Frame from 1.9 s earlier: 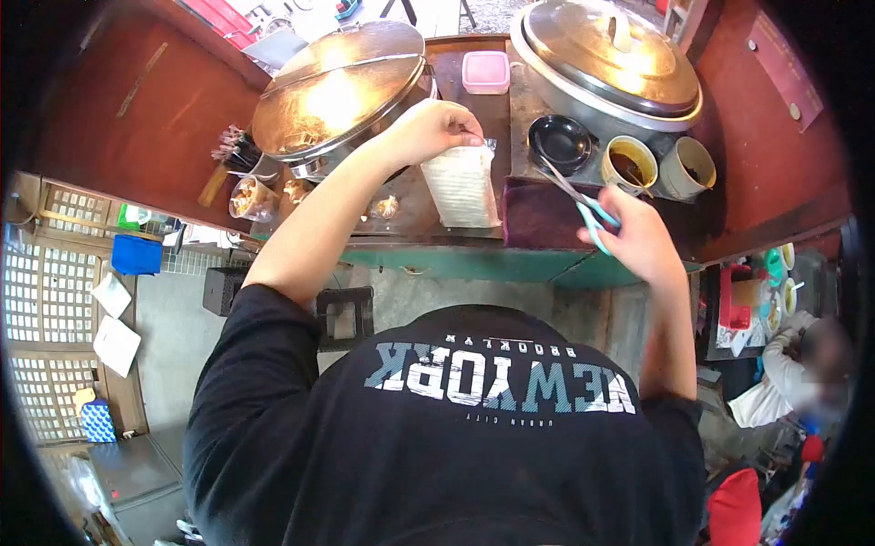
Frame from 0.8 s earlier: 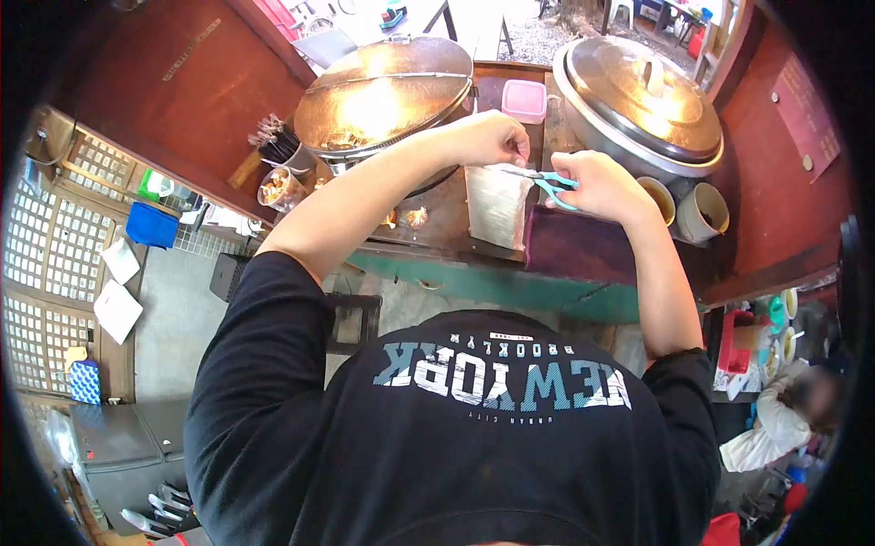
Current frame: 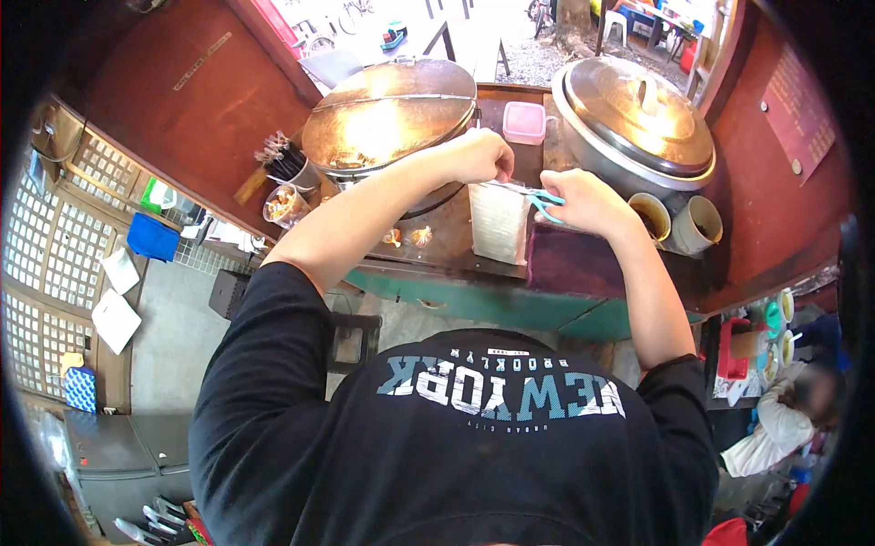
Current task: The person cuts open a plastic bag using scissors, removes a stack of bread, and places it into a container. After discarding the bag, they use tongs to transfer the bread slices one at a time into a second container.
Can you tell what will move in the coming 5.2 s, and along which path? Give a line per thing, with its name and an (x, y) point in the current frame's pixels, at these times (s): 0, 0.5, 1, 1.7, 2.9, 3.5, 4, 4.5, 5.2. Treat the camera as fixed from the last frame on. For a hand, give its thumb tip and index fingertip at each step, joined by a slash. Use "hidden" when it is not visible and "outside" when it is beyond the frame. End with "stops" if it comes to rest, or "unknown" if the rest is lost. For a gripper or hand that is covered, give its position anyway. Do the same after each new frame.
teal-handled scissors: (532, 195) (516, 193) (507, 191) (529, 197) (681, 300) (681, 300) hidden hidden hidden
clear plastic bag: (499, 221) (498, 221) (498, 220) (499, 217) (497, 227) (256, 389) (182, 418) (150, 367) (178, 263)
stack of pale bread sticks: (499, 225) (498, 226) (498, 226) (498, 223) (497, 230) (257, 391) (182, 418) (150, 368) (178, 267)
left hand: (497, 175)/(502, 175) (501, 180)/(504, 176) (500, 180)/(503, 175) (500, 176)/(502, 175) (488, 171)/(484, 166) (206, 383)/(199, 367) (152, 412)/(151, 403) (131, 364)/(134, 358) (174, 244)/(181, 241)
right hand: (543, 215)/(558, 197) (527, 211)/(541, 190) (513, 211)/(524, 186) (537, 223)/(553, 197) (514, 262)/(526, 222) (282, 403)/(277, 380) (199, 426)/(197, 410) (160, 375)/(161, 362) (175, 256)/(180, 252)

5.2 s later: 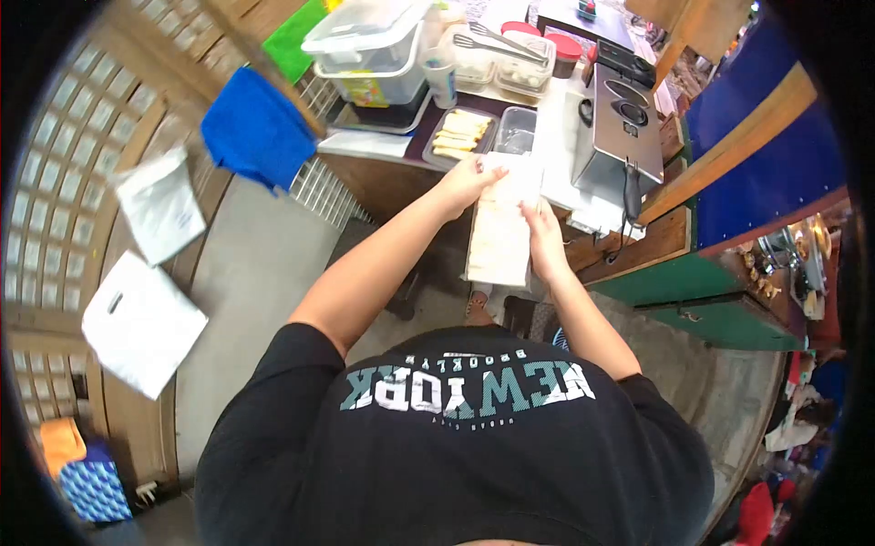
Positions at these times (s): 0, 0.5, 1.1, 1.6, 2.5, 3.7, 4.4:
clear plastic bag: (502, 221) (528, 153) (527, 143) (529, 145) (534, 163) (541, 169) (549, 157)
stack of pale bread sticks: (500, 232) (534, 131) (526, 97) (518, 93) (519, 96) (516, 93) (514, 77)
left hand: (506, 172)/(506, 170) (532, 130)/(533, 141) (527, 140)/(530, 152) (522, 145)/(521, 155) (520, 153)/(528, 166) (515, 143)/(526, 163) (503, 141)/(507, 161)
right hand: (523, 206)/(518, 198) (536, 132)/(536, 140) (545, 140)/(543, 148) (546, 149)/(548, 159) (547, 155)/(549, 163) (552, 155)/(549, 159) (565, 143)/(561, 145)

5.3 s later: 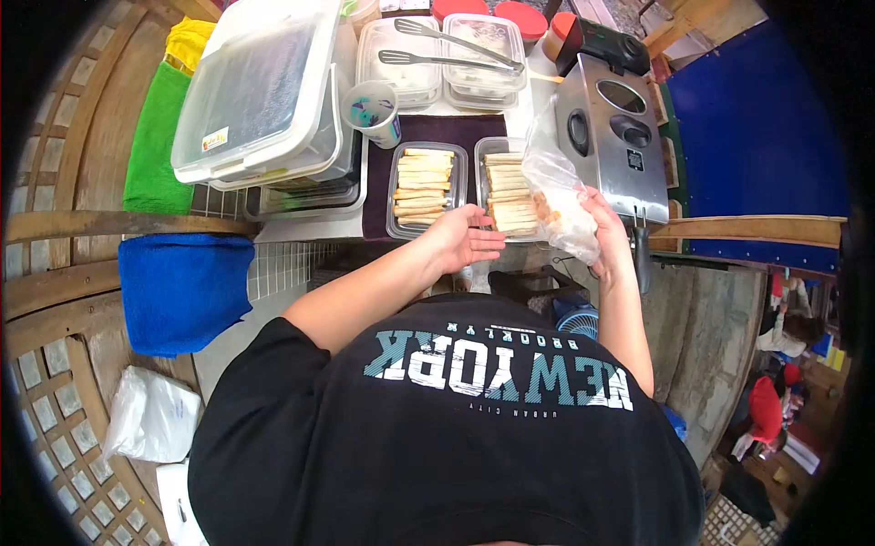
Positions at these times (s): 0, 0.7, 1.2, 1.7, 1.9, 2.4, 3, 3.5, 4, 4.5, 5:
clear plastic bag: (559, 199) (527, 180) (524, 190) (523, 191) (529, 189) (523, 199) (521, 201) (523, 195) (527, 219) (548, 208) (538, 249)
left hand: (480, 207)/(492, 223) (518, 189)/(519, 191) (517, 191)/(509, 186) (510, 180)/(513, 189) (517, 183)/(521, 189) (500, 181)/(505, 193) (513, 206)/(479, 190) (476, 207)/(480, 215) (461, 223)/(467, 230) (462, 229)/(468, 235) (473, 234)/(476, 231)
right hand: (580, 197)/(575, 190) (533, 198)/(544, 188) (526, 212)/(537, 199) (530, 204)/(535, 200) (533, 203)/(530, 200) (525, 196)/(523, 198) (533, 190)/(534, 187) (538, 186)/(533, 180) (547, 208)/(540, 205) (577, 225)/(565, 209) (561, 262)/(558, 249)

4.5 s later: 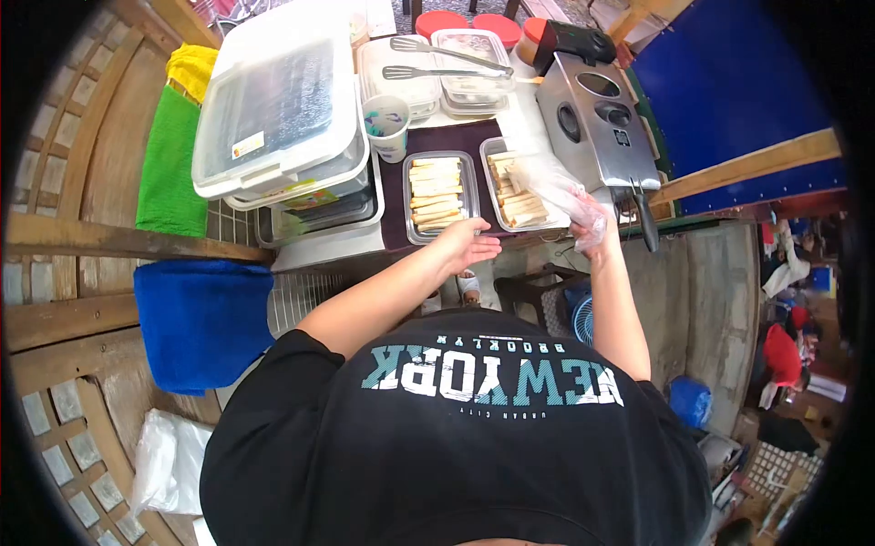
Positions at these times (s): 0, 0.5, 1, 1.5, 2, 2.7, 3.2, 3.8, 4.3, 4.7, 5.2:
clear plastic bag: (558, 191) (557, 229) (594, 315) (639, 458) (640, 487) (636, 465) (618, 456) hidden hidden hidden hidden
left hand: (486, 222)/(490, 229) (497, 224)/(496, 224) (588, 325)/(584, 313) (638, 438)/(630, 431) (646, 390)/(642, 388) (669, 354)/(667, 351) (666, 369)/(664, 366) (682, 408)/(680, 402) (498, 473)/(489, 473) (518, 500)/(514, 496) (439, 461)/(436, 460)
right hand: (586, 202)/(572, 190) (579, 237)/(574, 226) (592, 338)/(596, 326) (624, 478)/(629, 474) (632, 499)/(632, 498) (634, 471)/(633, 469) (617, 456)/(615, 457) (683, 444)/(682, 441) (683, 422)/(681, 414) (638, 408)/(633, 400) (559, 140)/(554, 121)

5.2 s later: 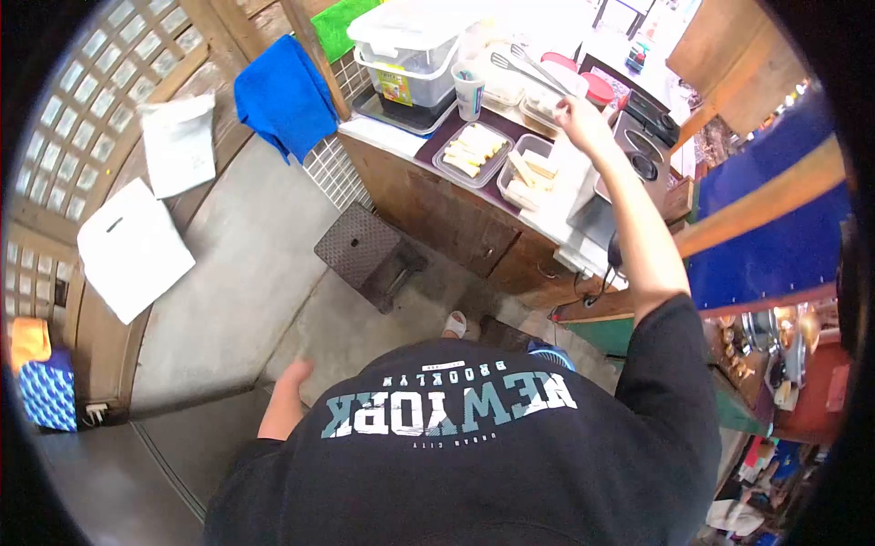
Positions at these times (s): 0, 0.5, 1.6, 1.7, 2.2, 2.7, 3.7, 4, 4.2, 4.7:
metal tongs: (536, 74) (521, 58) (525, 114) (528, 107) (525, 102) (536, 96) (525, 97) (519, 92) (527, 104) (528, 104)
left hand: (311, 363)/(310, 364) (450, 178)/(454, 179) (507, 184)/(501, 177) stops
right hand: (558, 115)/(564, 106) (548, 90)/(552, 83) (567, 167)/(570, 163) (575, 159)/(576, 157) (574, 142)/(575, 140) (579, 132)/(582, 133) (567, 137)/(569, 139) (561, 130)/(564, 131) (572, 133)/(574, 135) (574, 134)/(577, 136)

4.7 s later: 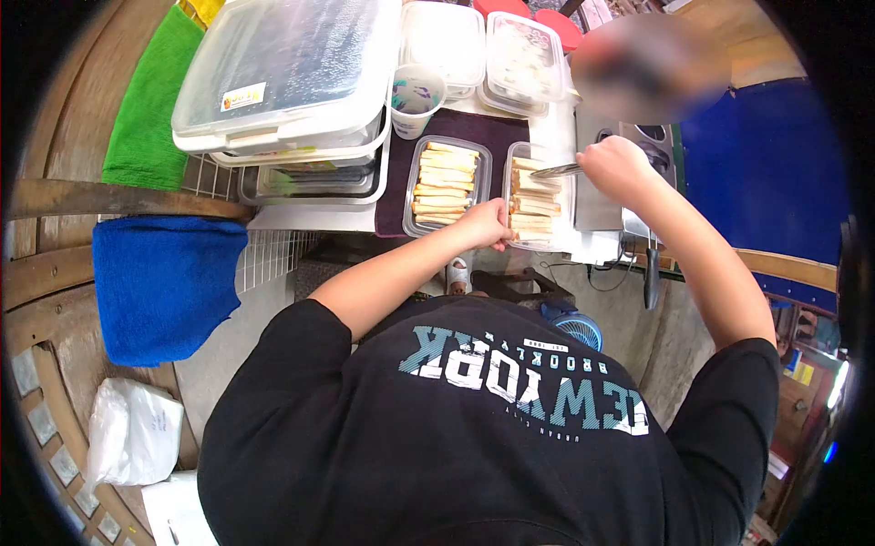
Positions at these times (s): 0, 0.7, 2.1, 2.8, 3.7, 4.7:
metal tongs: (559, 169) (548, 172) (558, 169) (547, 161) (535, 165) (558, 162)
right hand: (602, 170)/(605, 172) (578, 176)/(581, 176) (593, 172)/(595, 167) (575, 171)/(576, 166) (558, 169)/(562, 162) (582, 184)/(600, 166)

